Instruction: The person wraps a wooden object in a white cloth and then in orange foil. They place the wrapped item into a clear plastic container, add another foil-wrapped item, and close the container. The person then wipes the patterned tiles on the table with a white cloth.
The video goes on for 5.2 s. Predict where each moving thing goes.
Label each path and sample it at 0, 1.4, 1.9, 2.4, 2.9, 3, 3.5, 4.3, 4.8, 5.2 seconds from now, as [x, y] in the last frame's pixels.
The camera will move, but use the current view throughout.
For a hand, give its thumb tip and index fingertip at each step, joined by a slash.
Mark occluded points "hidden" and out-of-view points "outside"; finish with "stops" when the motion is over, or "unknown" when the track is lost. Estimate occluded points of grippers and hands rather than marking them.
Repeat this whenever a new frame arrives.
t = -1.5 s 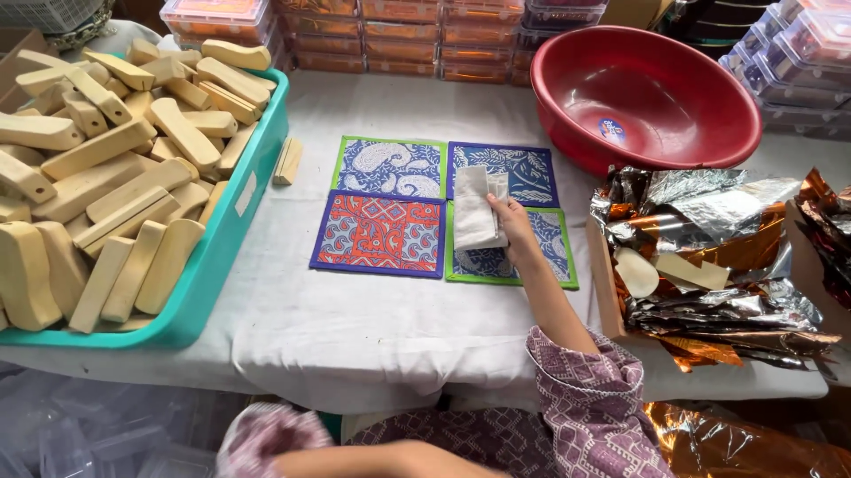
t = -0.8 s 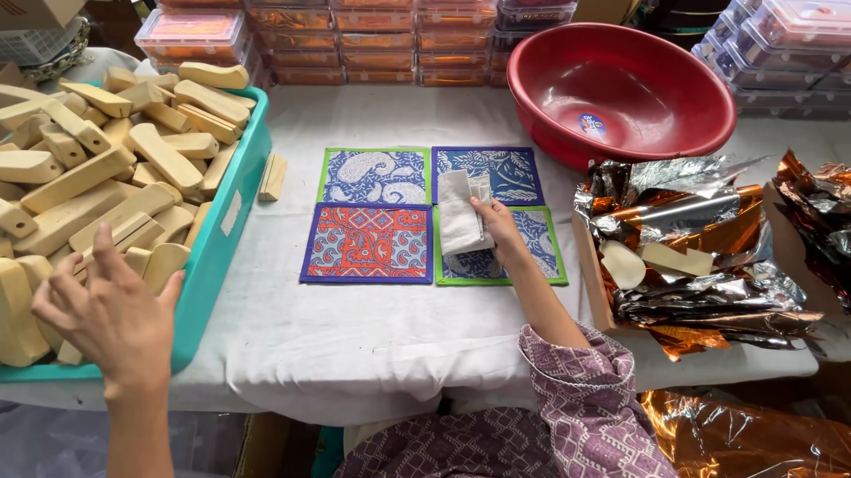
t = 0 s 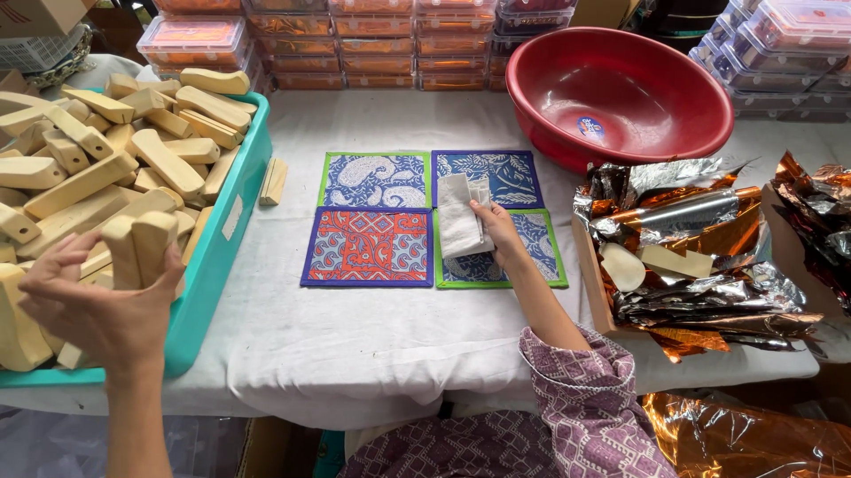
white cloth: [461, 216] [491, 185] [467, 216] [460, 201] [526, 181] [516, 181] [491, 197] [475, 221] [524, 191] [473, 225]
pale wooden handle block: [124, 254] hidden [440, 242] [441, 238] [439, 205] [438, 192] [482, 226] [450, 191] [509, 232] [472, 187]
pale wooden handle block: [154, 247] [459, 234] stops
left hand: [164, 269]/[48, 284] [478, 227]/[476, 208] [431, 207]/[405, 191] [449, 213]/[417, 202] [438, 212]/[415, 196] [432, 198]/[411, 186] [484, 227]/[481, 208] [475, 231]/[424, 169] [498, 247]/[501, 221] [494, 241]/[451, 177]
right hand: [472, 201]/[466, 205] [519, 176]/[502, 170] [489, 197]/[502, 173] [454, 216]/[454, 211] [558, 177]/[536, 162] [547, 177]/[523, 163] [504, 179]/[488, 183] [475, 194]/[465, 196] [542, 176]/[531, 180] [490, 185]/[473, 186]

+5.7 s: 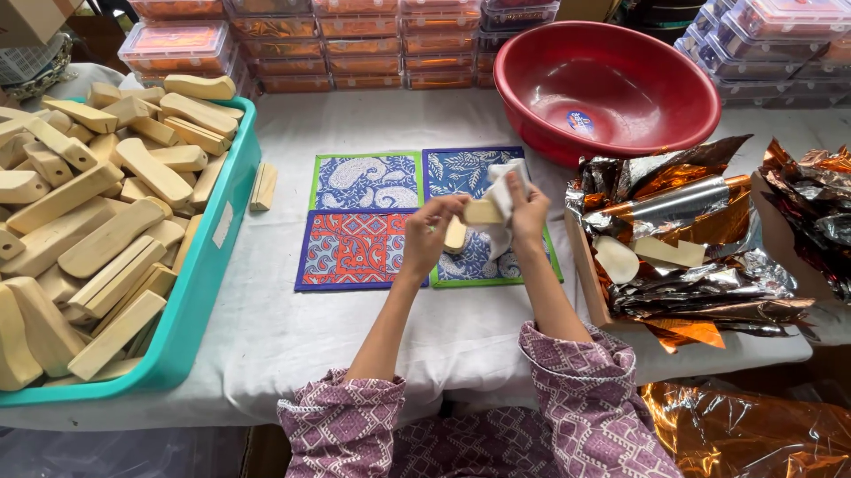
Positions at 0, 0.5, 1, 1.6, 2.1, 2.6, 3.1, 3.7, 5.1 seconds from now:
white cloth: [505, 197] [486, 206] [481, 211] [499, 200] [480, 209] [517, 191] [490, 204] [483, 219] [515, 193]
pale wooden handle block: [484, 211] [470, 202] [457, 193] [496, 229] [449, 198] [506, 233] [483, 219] [469, 184] [511, 226]
left hand: [454, 205]/[461, 193] [497, 240]/[448, 176] [479, 230]/[434, 173] [498, 250]/[466, 184] [462, 214]/[417, 170] [496, 242]/[482, 201] [494, 242]/[458, 183] [463, 207]/[435, 175] [497, 249]/[499, 228]
right hand: [509, 175]/[500, 184] [507, 177]/[483, 181] [481, 187]/[473, 197] [523, 175]/[496, 179] [480, 188]/[473, 198] [538, 175]/[520, 178] [507, 178]/[485, 185] [481, 197]/[481, 181] [530, 175]/[520, 179]

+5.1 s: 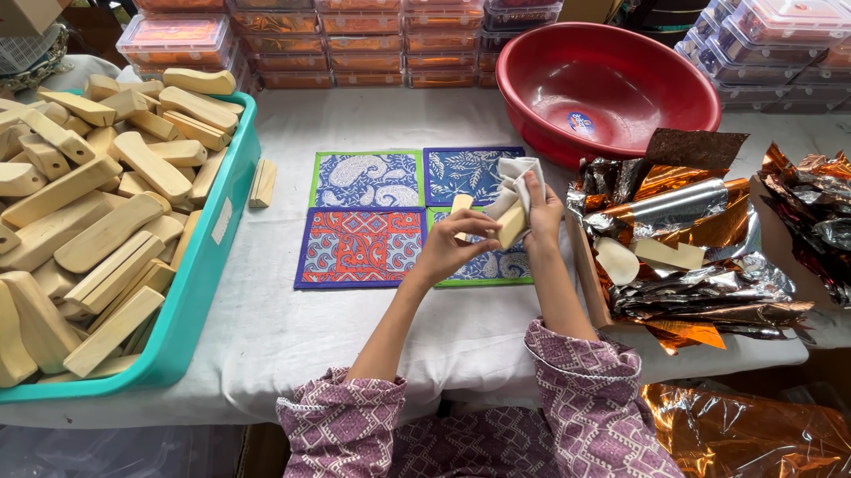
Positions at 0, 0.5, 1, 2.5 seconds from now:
white cloth: [515, 190] [490, 200] [466, 210] [485, 205]
pale wooden handle block: [511, 223] [491, 220] [456, 180] [465, 201]
left hand: [497, 245]/[500, 224] [490, 244]/[458, 178] [476, 230]/[425, 169] [464, 210]/[437, 174]
right hand: [530, 173]/[520, 176] [497, 182]/[489, 180] [467, 193]/[465, 187] [484, 187]/[477, 192]

